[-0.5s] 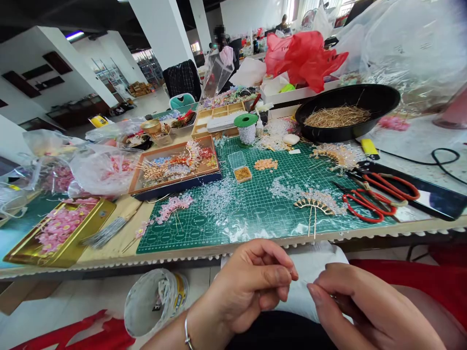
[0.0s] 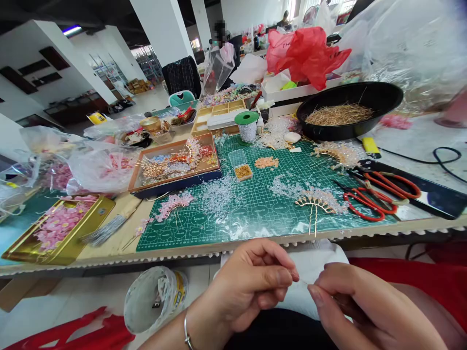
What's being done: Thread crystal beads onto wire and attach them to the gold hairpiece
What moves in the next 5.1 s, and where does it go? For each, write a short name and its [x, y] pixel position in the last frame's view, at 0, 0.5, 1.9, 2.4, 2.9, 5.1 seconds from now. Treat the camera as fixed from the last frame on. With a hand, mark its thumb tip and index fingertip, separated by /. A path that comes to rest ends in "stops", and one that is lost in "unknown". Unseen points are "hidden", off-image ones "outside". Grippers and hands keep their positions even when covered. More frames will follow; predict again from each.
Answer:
thin beading wire: [304, 283] [301, 283] hidden [315, 264] [316, 275] hidden
left hand: [297, 280]/[288, 270] [309, 291]/[299, 279] [282, 193]/[282, 201] [308, 254]/[295, 248] [311, 268]/[296, 257] [254, 279]/[259, 257]

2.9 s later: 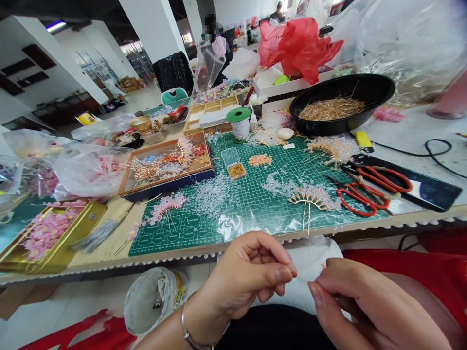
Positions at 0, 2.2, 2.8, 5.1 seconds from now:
left hand: [297, 275]/[283, 262] [236, 291]/[243, 266] [311, 322]/[304, 333] [272, 302]/[290, 298]

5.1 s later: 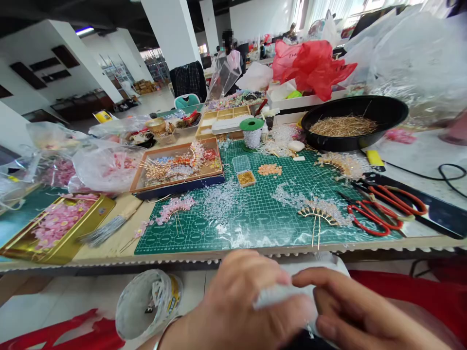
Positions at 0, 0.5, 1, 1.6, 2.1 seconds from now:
thin beading wire: hidden hidden [320, 233] [319, 239] [314, 255]
left hand: [289, 313]/[310, 310] [301, 273]/[323, 278] [294, 201]/[293, 207] [310, 233]/[300, 231] [316, 250]/[304, 240]

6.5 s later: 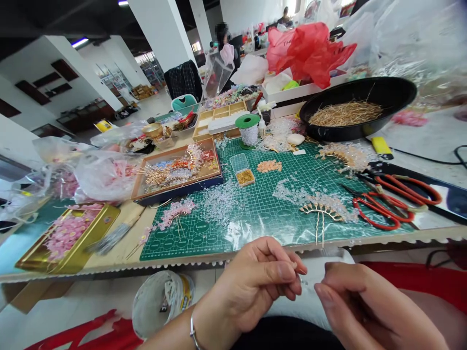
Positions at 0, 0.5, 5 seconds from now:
left hand: [298, 271]/[284, 267] [315, 305]/[293, 276] [296, 296]/[311, 297]

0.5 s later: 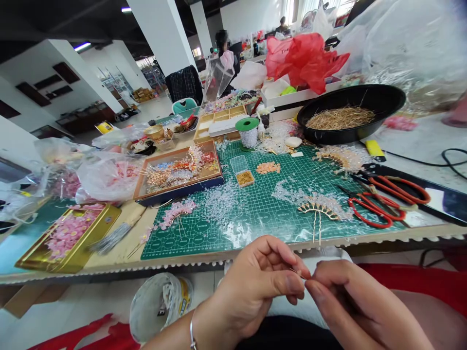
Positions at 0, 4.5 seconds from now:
left hand: [310, 286]/[290, 264] [293, 279]/[307, 279]
right hand: [309, 286]/[312, 300] [300, 288]/[306, 308]

